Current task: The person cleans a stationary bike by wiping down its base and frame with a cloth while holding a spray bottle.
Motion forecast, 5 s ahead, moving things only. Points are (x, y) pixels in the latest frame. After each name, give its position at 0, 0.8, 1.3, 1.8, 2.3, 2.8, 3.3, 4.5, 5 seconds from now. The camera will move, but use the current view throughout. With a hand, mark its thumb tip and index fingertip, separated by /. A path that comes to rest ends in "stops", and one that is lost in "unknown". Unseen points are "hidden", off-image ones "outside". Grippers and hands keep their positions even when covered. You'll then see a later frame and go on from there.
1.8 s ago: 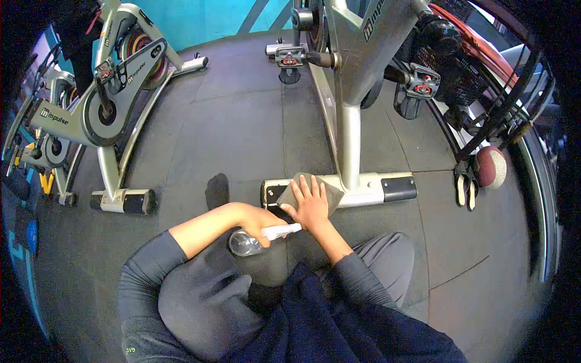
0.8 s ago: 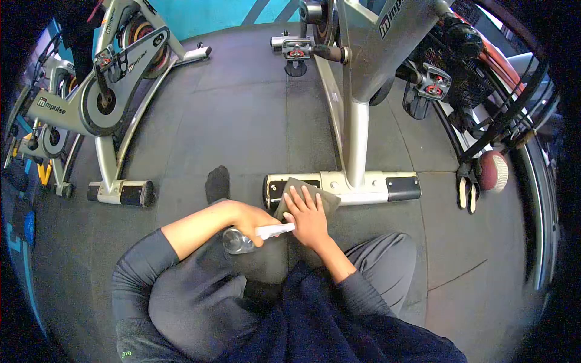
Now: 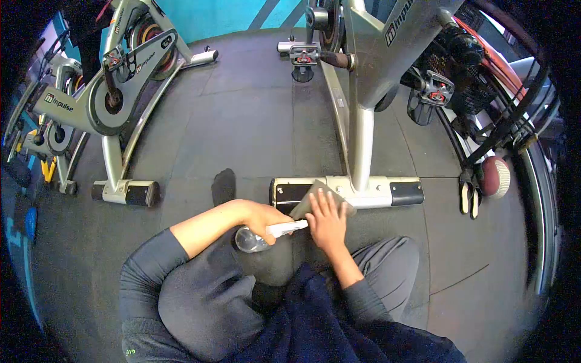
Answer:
clear spray bottle with white nozzle: (260, 236) (263, 236) (263, 237) (273, 236) (321, 237) (324, 251) (317, 249) (339, 215) (331, 231)
grey-green cleaning cloth: (322, 202) (326, 202) (327, 195) (329, 198) (389, 203) (345, 208) (376, 203) (407, 201) (381, 180)
left hand: (272, 248)/(291, 233) (273, 248)/(294, 235) (274, 248)/(293, 235) (282, 248)/(304, 235) (325, 248)/(344, 232) (330, 263)/(341, 250) (321, 258)/(334, 249) (343, 214)/(349, 196) (339, 238)/(346, 217)
right hand: (307, 214)/(313, 193) (309, 216)/(319, 194) (304, 193)/(314, 173) (324, 210)/(319, 189) (396, 203)/(397, 189) (345, 214)/(344, 209) (379, 207)/(379, 202) (422, 198)/(416, 183) (376, 180)/(395, 164)

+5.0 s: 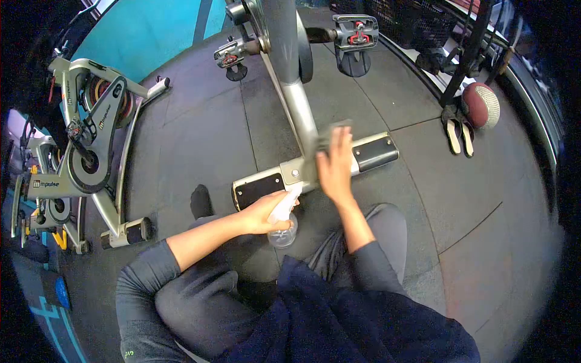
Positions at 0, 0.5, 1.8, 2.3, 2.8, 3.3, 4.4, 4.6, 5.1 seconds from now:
clear spray bottle with white nozzle: (282, 221) (271, 228) (264, 237) stops
grey-green cleaning cloth: (327, 152) (298, 108) (296, 104) (305, 135) (302, 132) (297, 111) (299, 108) (302, 125) (304, 137)
left hand: (292, 227)/(297, 203) (281, 235)/(289, 210) (273, 245)/(285, 223) stops
right hand: (321, 154)/(338, 130) (287, 115)/(311, 94) (286, 112)/(305, 86) (297, 155)/(308, 129) (284, 141)/(310, 117) (289, 122)/(308, 95) (290, 118)/(312, 93) (296, 141)/(310, 112) (298, 153)/(302, 128)

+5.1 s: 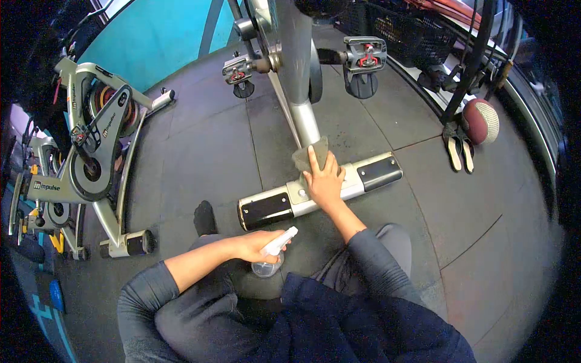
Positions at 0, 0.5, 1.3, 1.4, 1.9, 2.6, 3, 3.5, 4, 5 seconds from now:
clear spray bottle with white nozzle: (271, 254) (271, 255) (264, 258) (263, 259) (267, 255) (312, 239) (328, 242) (367, 211) stops
grey-green cleaning cloth: (311, 157) (301, 125) (304, 131) (301, 123) (310, 152) (395, 169) (385, 170) (380, 168) (379, 169) (369, 166)
left hand: (278, 262)/(289, 241) (277, 264)/(289, 246) (273, 267)/(284, 247) (271, 268)/(284, 250) (273, 264)/(288, 243) (320, 250)/(329, 227) (336, 253)/(346, 232) (374, 220)/(378, 205) (373, 210)/(370, 196) (370, 207)/(367, 196)
right hand: (305, 173)/(309, 148) (297, 141)/(300, 113) (299, 148)/(306, 120) (296, 138)/(304, 109) (307, 170)/(309, 145) (419, 166)/(402, 159) (371, 177)/(377, 162) (367, 164)/(367, 159) (364, 158)/(366, 156) (353, 155)/(360, 162)

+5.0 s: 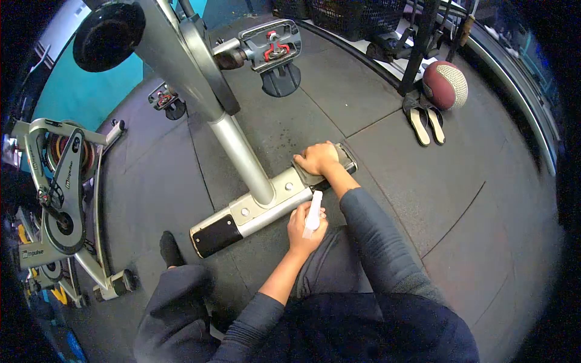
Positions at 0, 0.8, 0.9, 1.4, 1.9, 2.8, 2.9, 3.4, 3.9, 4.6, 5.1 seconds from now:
right hand: (295, 158)/(307, 161) (312, 158)/(313, 150) (311, 148)/(316, 148) (319, 163)/(317, 149) (313, 156)/(317, 147) (314, 163)/(317, 149) (311, 152)/(318, 148) (310, 158)/(309, 151) (300, 171)/(298, 161) (306, 188)/(302, 167) (312, 148)/(320, 147)

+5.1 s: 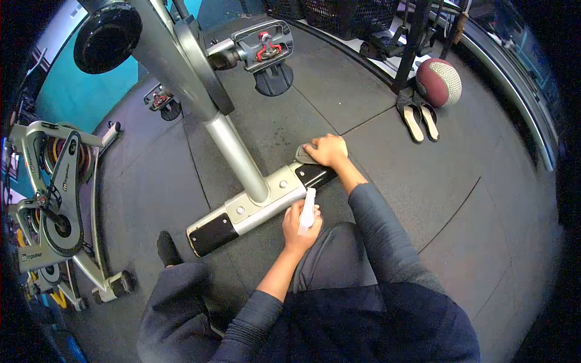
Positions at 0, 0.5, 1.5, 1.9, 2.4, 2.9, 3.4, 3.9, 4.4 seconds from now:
clear spray bottle with white nozzle: (307, 216) (308, 215) (291, 222) (282, 227) stops
grey-green cleaning cloth: (311, 153) (324, 166) (309, 160) (309, 174) (290, 168) (303, 175) (289, 173) (304, 178) (301, 168)
left hand: (314, 213)/(307, 202) (316, 213)/(308, 204) (300, 219)/(292, 210) (291, 223)/(283, 214) stops
right hand: (305, 146)/(314, 145) (317, 179)/(313, 160) (300, 155)/(305, 151) (301, 188)/(293, 170) (278, 164)/(282, 163) (298, 196)/(289, 180) (279, 171)/(277, 162) (305, 178)/(305, 159) (283, 162)/(292, 156)

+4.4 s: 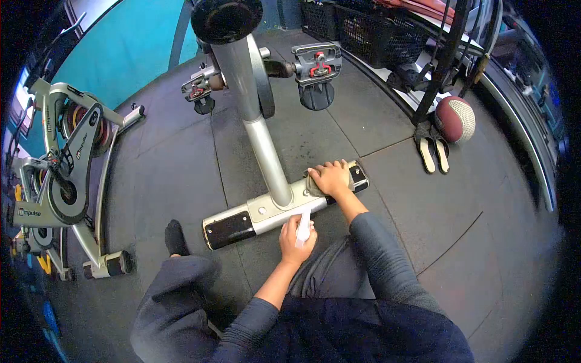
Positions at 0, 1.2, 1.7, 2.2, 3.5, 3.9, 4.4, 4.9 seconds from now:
grey-green cleaning cloth: (324, 181) (309, 188) (307, 187) (314, 189) (324, 189) (318, 184) (317, 180) (331, 190)
right hand: (309, 172)/(317, 169) (298, 183)/(300, 177) (290, 178)/(293, 179) (299, 200)/(295, 182) (317, 198)/(313, 179) (307, 175)/(308, 171) (305, 173)/(312, 173) (321, 197)/(321, 176)

